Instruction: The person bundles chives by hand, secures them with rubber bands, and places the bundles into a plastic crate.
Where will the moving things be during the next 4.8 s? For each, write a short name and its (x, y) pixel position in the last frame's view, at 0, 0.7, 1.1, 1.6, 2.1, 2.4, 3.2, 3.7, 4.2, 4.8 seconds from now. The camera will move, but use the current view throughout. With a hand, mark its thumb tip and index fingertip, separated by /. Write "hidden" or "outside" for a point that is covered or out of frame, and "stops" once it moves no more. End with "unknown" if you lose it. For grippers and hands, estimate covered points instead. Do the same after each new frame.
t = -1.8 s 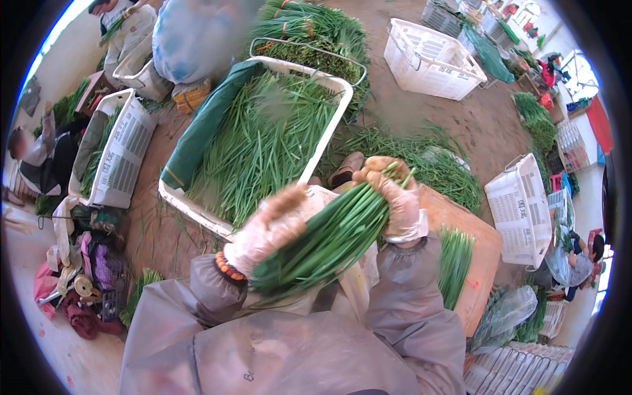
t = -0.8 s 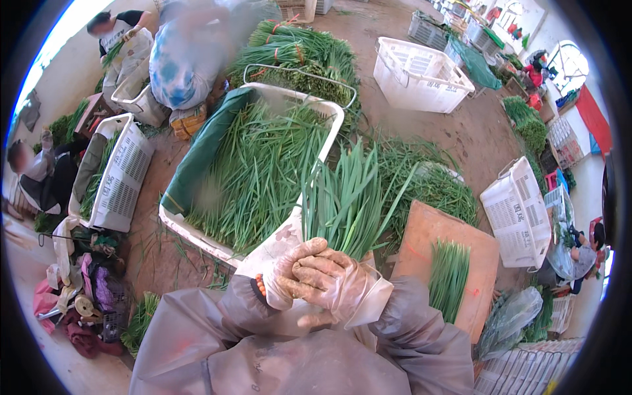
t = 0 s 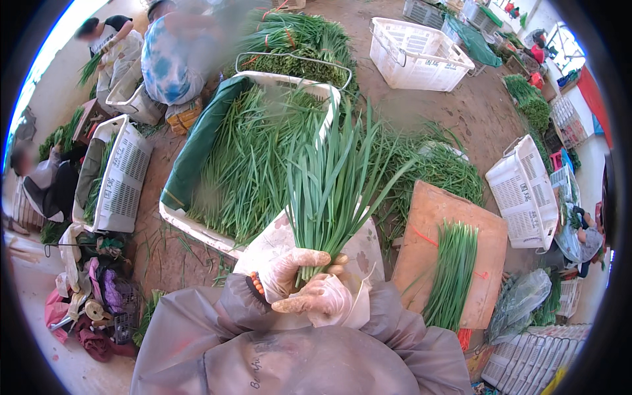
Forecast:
bunch of green chives: (328, 197) (314, 196) (318, 196) (313, 198) (308, 198) (301, 199) (308, 201) (311, 199) (291, 207) (299, 210)
left hand: (323, 257)/(338, 256) (323, 264)/(327, 256) (322, 259)/(326, 231) (312, 264)/(316, 240) (303, 254)/(313, 237) (300, 255)/(309, 239) (315, 266)/(320, 258) (309, 263)/(314, 258) (290, 279)/(296, 266) (294, 284)/(298, 275)
right hand: (304, 313)/(281, 294) (322, 244)/(330, 238) (334, 239)/(331, 236) (453, 172)/(443, 163) (326, 250)/(325, 258) (351, 220)/(350, 207) (370, 207)/(365, 207) (299, 263)/(305, 257) (401, 175)/(398, 169) (349, 195)/(339, 188)

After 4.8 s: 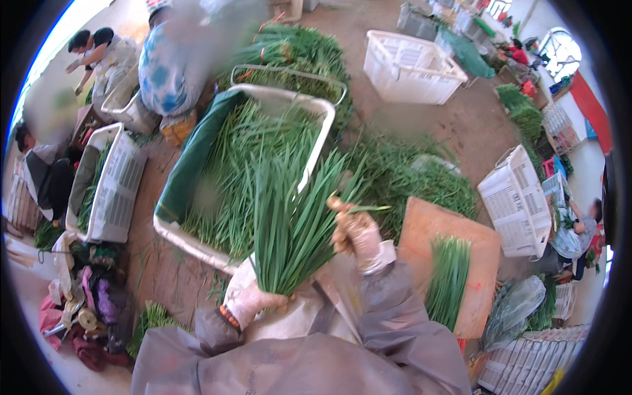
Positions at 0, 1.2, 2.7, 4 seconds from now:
right hand: (341, 213)/(331, 206) (302, 273)/(295, 258) (432, 161)/(414, 154) (315, 215)/(316, 222)

